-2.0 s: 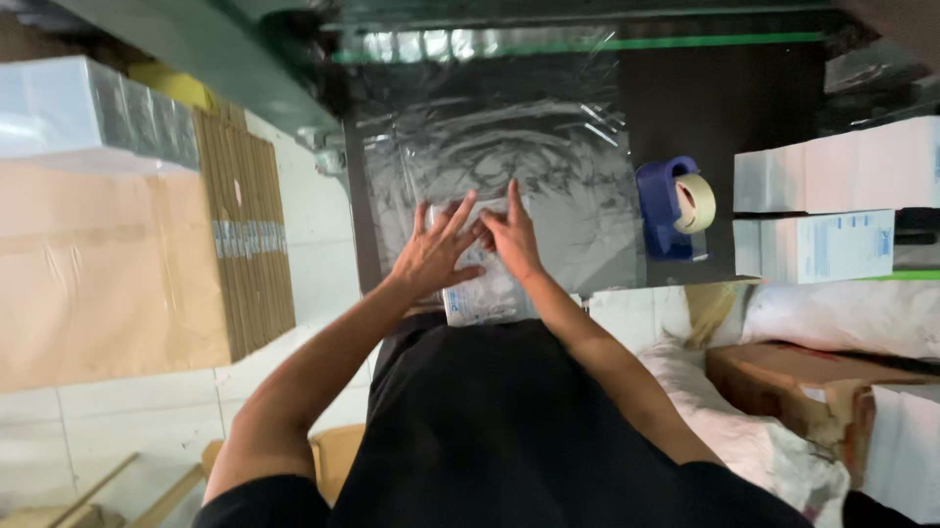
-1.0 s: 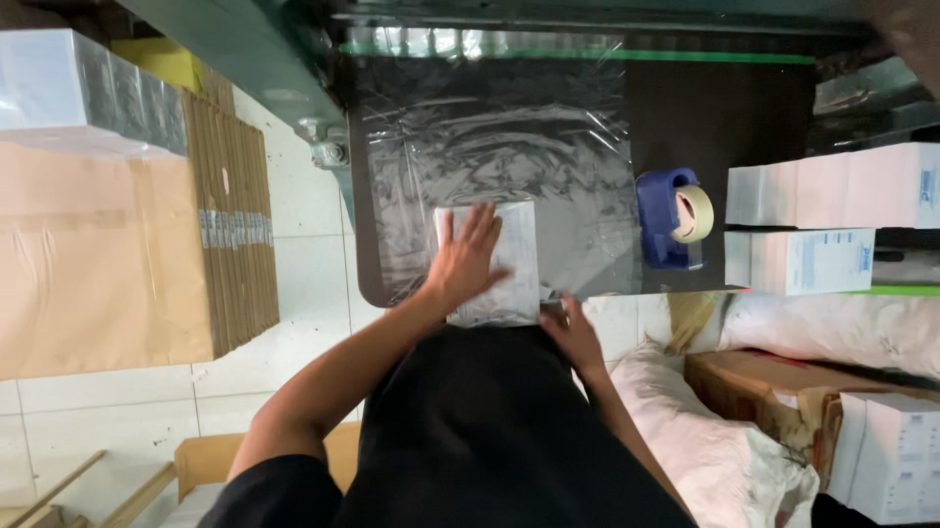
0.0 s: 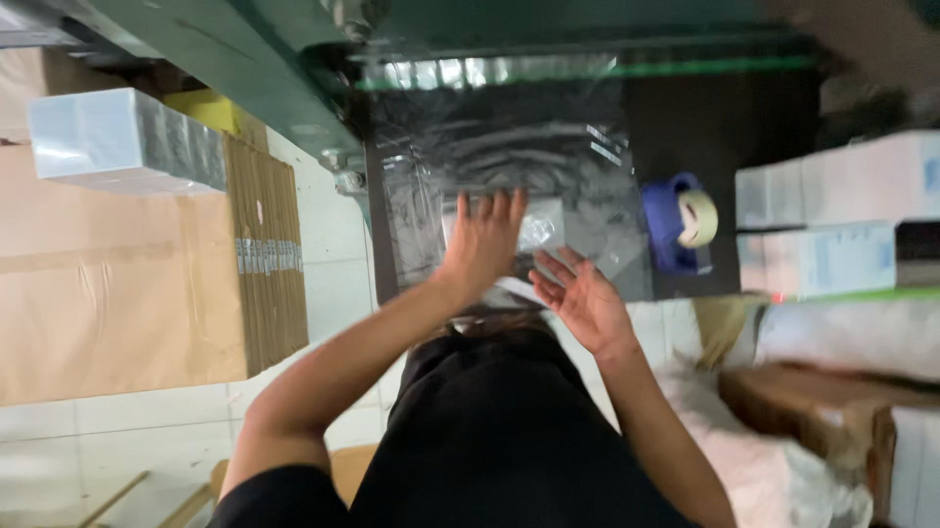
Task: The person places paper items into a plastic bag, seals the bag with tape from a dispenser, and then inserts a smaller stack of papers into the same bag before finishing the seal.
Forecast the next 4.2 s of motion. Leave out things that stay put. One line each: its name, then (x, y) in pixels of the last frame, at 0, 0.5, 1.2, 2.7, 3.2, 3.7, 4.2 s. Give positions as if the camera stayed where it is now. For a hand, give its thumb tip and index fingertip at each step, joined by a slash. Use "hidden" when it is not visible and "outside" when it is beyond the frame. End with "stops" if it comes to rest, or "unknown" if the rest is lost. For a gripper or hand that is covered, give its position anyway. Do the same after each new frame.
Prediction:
plastic-wrapped pack of printed forms: (504, 235) (479, 228) (331, 334) (109, 126) (98, 122) stops
left hand: (511, 246)/(521, 195) (462, 248)/(413, 213) (257, 378)/(267, 366) (29, 140)/(41, 146) (64, 313)/(73, 296) unknown
right hand: (584, 264)/(563, 255) (539, 275)/(544, 253) (331, 310)/(336, 293) (84, 149)/(119, 135) (248, 264)/(263, 249) (494, 345)/(492, 319) (551, 296)/(578, 258)

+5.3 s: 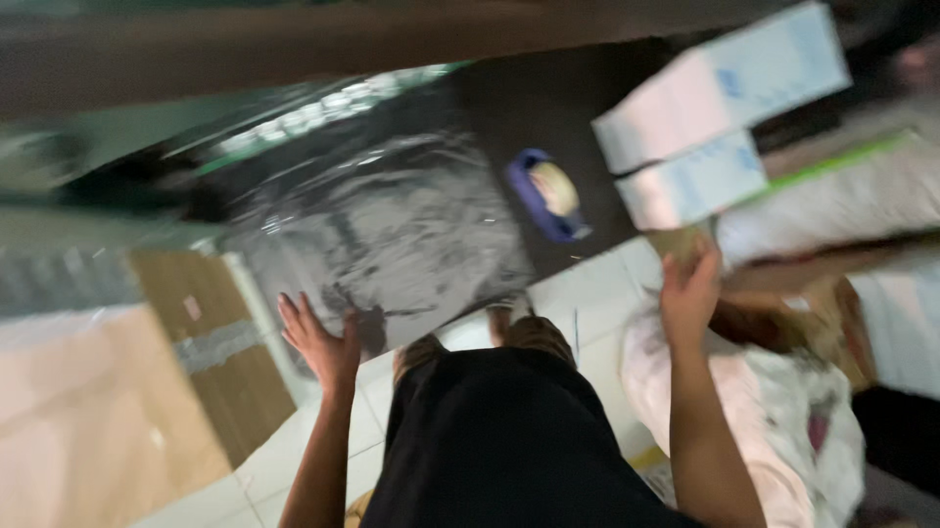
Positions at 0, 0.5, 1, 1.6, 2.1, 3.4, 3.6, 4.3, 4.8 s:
stack of white forms with blue print: (708, 176) (699, 172) (707, 230) (459, 296) (414, 291) (398, 296) (398, 304) (401, 314) (391, 290)
left hand: (365, 314)/(317, 288) (685, 195)/(639, 197) (674, 241)/(646, 248) (446, 344)/(413, 305) (403, 329)/(367, 289) (402, 327)/(367, 282) (402, 332)/(361, 282) (396, 309)/(391, 298) (396, 324)/(359, 278)
right hand: (673, 259)/(702, 239) (725, 198)/(739, 182) (750, 241)/(738, 239) (495, 299)/(495, 249) (456, 293)/(425, 242) (420, 314)/(420, 263) (417, 317)/(411, 266) (392, 309)/(410, 281) (404, 306)/(409, 250)

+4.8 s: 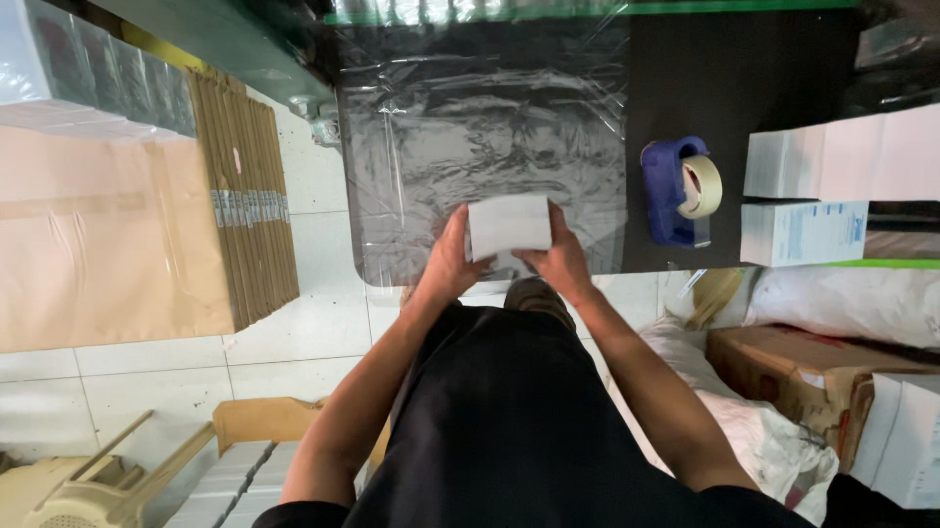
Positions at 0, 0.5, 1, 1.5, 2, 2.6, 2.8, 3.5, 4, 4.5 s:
stack of white forms with blue print: (508, 229) (509, 234) (506, 225) (461, 147) (458, 140) (451, 151) (449, 144) (425, 148) stops
stack of white forms with blue print: (808, 233) (808, 233) (808, 233) (808, 233) (808, 233) (808, 233) (808, 233) (808, 233) (784, 248) (769, 293)
left hand: (492, 263)/(473, 204) (490, 265)/(467, 202) (474, 249)/(464, 199) (441, 145)/(428, 138) (433, 149)/(424, 144) (432, 149)/(420, 151) (433, 146)/(412, 139) (747, 263)/(737, 249) (748, 253)/(721, 237) (745, 303)/(702, 278)
right hand: (510, 250)/(537, 195) (521, 252)/(544, 202) (517, 245)/(528, 203) (458, 142)/(468, 138) (459, 138)/(473, 133) (457, 145)/(473, 141) (462, 142)/(483, 135) (855, 270)/(863, 257) (828, 263)/(818, 260) (816, 303)/(812, 290)

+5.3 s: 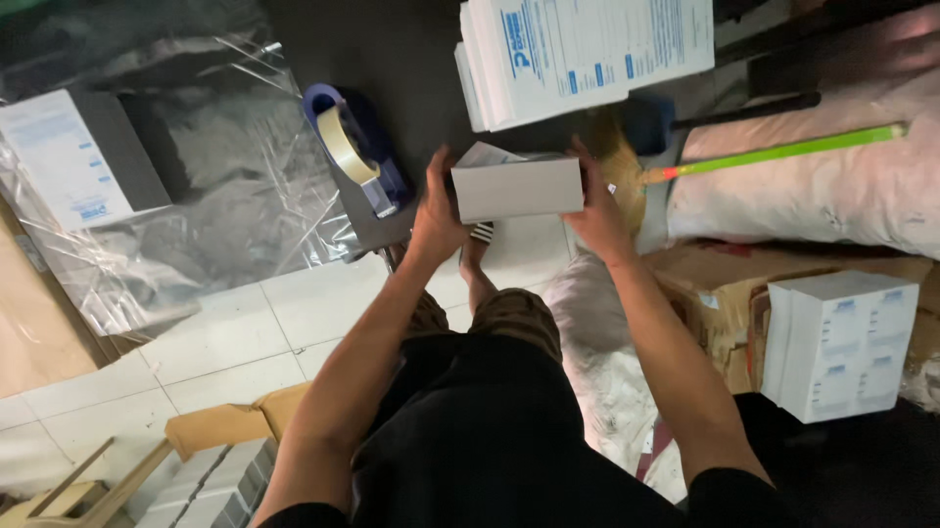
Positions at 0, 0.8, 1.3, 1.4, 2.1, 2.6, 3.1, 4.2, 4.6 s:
left hand: (473, 228)/(445, 153) (519, 242)/(524, 158) (488, 232)/(488, 170) (488, 232)/(482, 171) (480, 226)/(446, 162) (478, 229)/(447, 153) (482, 227)/(449, 142) (486, 225)/(454, 156) (490, 226)/(448, 153)
right hand: (559, 216)/(572, 152) (550, 212)/(567, 162) (549, 216)/(563, 162) (548, 219)/(562, 162) (542, 218)/(568, 154) (545, 219)/(572, 148) (554, 218)/(564, 145) (551, 217)/(564, 152) (540, 219)/(572, 147)

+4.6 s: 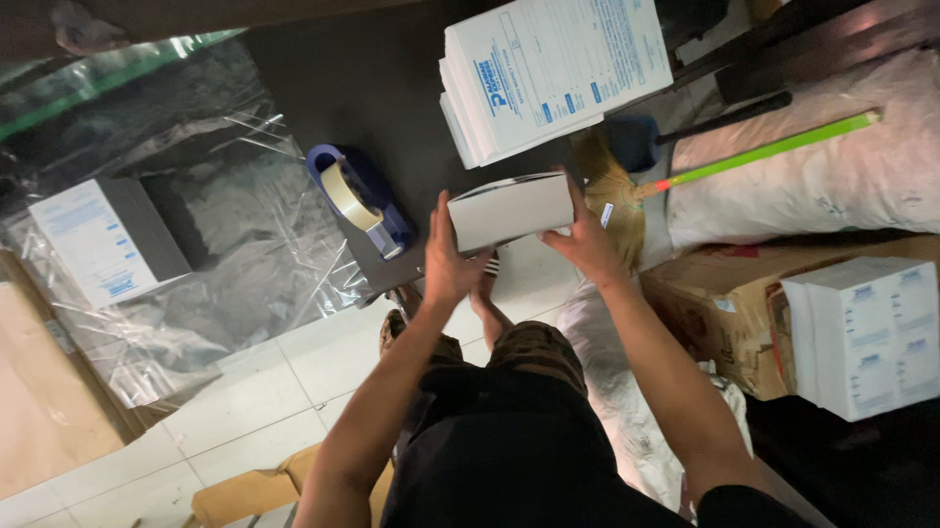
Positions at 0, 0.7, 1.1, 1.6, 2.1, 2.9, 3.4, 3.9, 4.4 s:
stack of white forms with blue print: (510, 211) (503, 211) (502, 215) (503, 226) (516, 272) (518, 212) (512, 211) (516, 263) (349, 381)
left hand: (491, 252)/(444, 189) (474, 251)/(438, 187) (477, 246)/(448, 191) (480, 259)/(447, 192) (512, 272)/(481, 242) (497, 242)/(476, 185) (494, 246)/(471, 169) (505, 308)/(473, 242) (355, 402)/(317, 364)
right hand: (538, 239)/(559, 169) (559, 239)/(568, 161) (496, 258)/(466, 182) (509, 255)/(494, 196) (524, 265)/(544, 232) (516, 234)/(549, 174) (521, 236)/(546, 164) (526, 307)/(553, 230) (359, 400)/(343, 318)

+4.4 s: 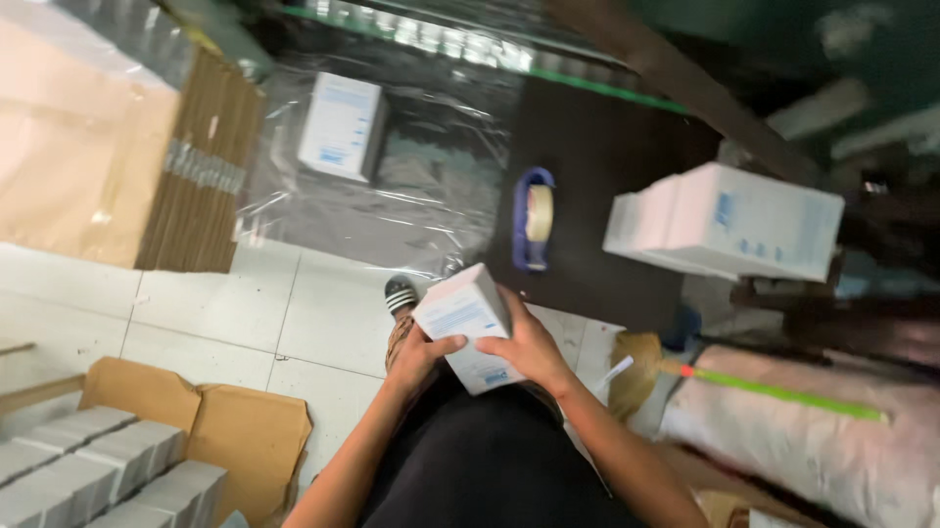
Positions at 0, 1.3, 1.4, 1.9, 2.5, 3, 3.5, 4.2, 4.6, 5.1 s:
stack of white forms with blue print: (470, 327) (396, 229) (394, 229) (378, 263) (398, 228) (413, 215) (415, 221) (415, 216) (419, 221) (421, 229)
left hand: (472, 343)/(443, 301) (379, 257)/(373, 205) (375, 257)/(371, 207) (368, 267)/(371, 244) (383, 241)/(381, 207) (401, 234)/(390, 162) (402, 237)/(387, 171) (403, 233)/(387, 171) (398, 237)/(394, 176) (390, 246)/(392, 180)
right hand: (475, 343)/(497, 282) (408, 254)/(383, 197) (407, 255)/(384, 202) (368, 267)/(411, 246) (387, 249)/(429, 229) (407, 232)/(450, 190) (410, 232)/(450, 196) (419, 240)/(450, 201) (425, 245)/(460, 207) (435, 259)/(465, 215)

